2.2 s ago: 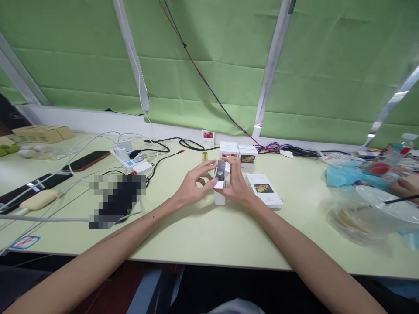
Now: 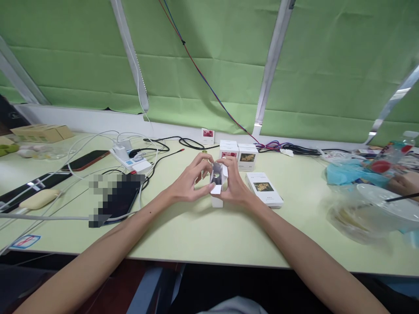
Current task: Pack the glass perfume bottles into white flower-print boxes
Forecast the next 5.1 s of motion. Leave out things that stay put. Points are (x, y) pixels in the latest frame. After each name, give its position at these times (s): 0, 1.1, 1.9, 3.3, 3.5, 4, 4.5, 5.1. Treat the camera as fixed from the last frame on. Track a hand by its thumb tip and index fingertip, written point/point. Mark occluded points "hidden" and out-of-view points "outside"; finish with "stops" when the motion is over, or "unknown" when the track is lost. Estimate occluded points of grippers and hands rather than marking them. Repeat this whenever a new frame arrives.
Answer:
left hand: (214, 185)/(212, 176) (215, 186)/(214, 176) (216, 178)/(217, 174) (217, 178)/(213, 166) stops
right hand: (211, 188)/(216, 163) (209, 189)/(215, 163) (209, 188)/(215, 163) (209, 188)/(212, 165) (209, 188)/(211, 166) (210, 188)/(210, 168) stops

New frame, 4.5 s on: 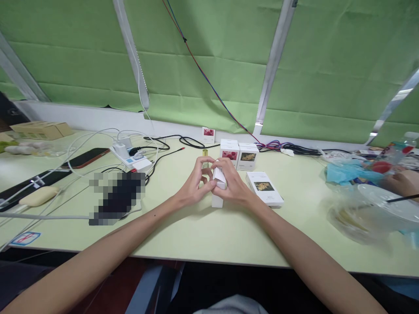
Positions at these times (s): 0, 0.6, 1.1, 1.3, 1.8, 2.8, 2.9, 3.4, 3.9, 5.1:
left hand: (218, 180)/(215, 164) (218, 184)/(217, 165) (211, 177)/(219, 174) (213, 176)/(220, 174) (213, 177)/(220, 172) (211, 176)/(219, 172) (211, 176)/(219, 172) (213, 175)/(219, 174) stops

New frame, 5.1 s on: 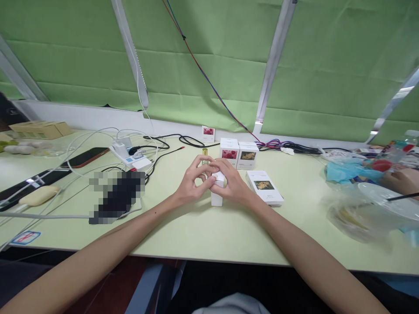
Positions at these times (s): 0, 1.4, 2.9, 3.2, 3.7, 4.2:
left hand: (216, 177)/(218, 175) (214, 172)/(220, 169) (214, 171)/(221, 165) stops
right hand: (209, 183)/(207, 167) (210, 179)/(209, 159) stops

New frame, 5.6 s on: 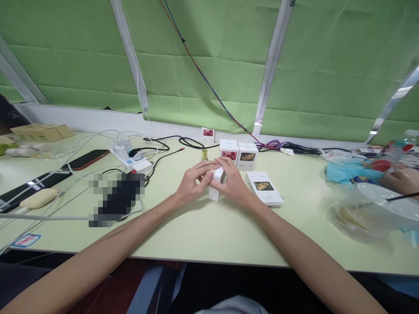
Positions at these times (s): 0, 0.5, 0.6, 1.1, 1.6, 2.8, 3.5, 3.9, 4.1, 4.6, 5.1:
white box with white-flower print: (215, 183) (214, 181) (213, 180) (216, 174) (220, 169) (236, 163) (248, 162) stops
left hand: (213, 173)/(222, 167) (219, 179)/(220, 167) (216, 176)/(219, 165) (210, 170)/(217, 163) (210, 168)/(209, 160) (211, 171)/(213, 165) (211, 172)/(213, 169) (212, 172)/(213, 169) (211, 172)/(213, 169) (212, 173)/(214, 170) (209, 171)/(211, 168)
right hand: (210, 177)/(211, 162) (209, 185)/(213, 157) (209, 185)/(213, 157) (215, 176)/(216, 158) (229, 170)/(223, 158) (246, 161)/(239, 153) (255, 162)/(250, 154) (251, 164)/(250, 149) (251, 164)/(247, 150) (251, 161)/(246, 148) (251, 159)/(252, 144)

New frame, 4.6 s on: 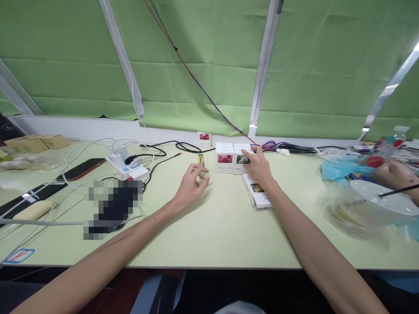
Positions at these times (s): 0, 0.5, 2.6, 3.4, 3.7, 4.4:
white box with yellow-flower print: (258, 191) (258, 191) (227, 191) stops
glass perfume bottle with gold cap: (201, 167) (201, 168) (208, 172) (209, 175) stops
left hand: (209, 177)/(210, 175) (206, 176)/(207, 173) (209, 181)/(203, 183) (213, 184)/(214, 187) (206, 177)/(207, 173) (208, 179)/(206, 165)
right hand: (247, 163)/(242, 151) (247, 162)/(248, 147) (236, 174)/(242, 174) (227, 163)/(231, 172) (220, 173)/(227, 177) (224, 170)/(229, 179)

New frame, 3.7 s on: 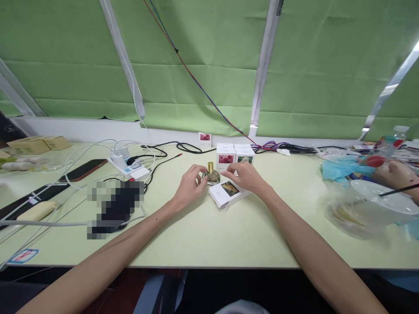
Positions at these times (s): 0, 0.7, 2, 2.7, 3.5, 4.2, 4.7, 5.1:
white box with yellow-flower print: (228, 191) (228, 191) (226, 191) (228, 187) (227, 186) (226, 186) (225, 183) (225, 182)
glass perfume bottle with gold cap: (212, 175) (212, 175) (209, 175) (206, 174) (206, 176) (205, 176) (204, 176) (203, 173)
left hand: (207, 177)/(208, 173) (209, 179)/(207, 166) (207, 181)/(208, 161) (208, 180)/(204, 161) (209, 180)/(202, 162) (208, 180)/(201, 161) (208, 179)/(200, 162) (207, 175)/(195, 160)
right hand: (221, 173)/(228, 178) (225, 170)/(230, 179) (226, 205)/(215, 182) (220, 198)/(223, 183) (218, 196)/(215, 175) (219, 196)/(214, 180) (218, 196)/(217, 176) (216, 195)/(219, 172)

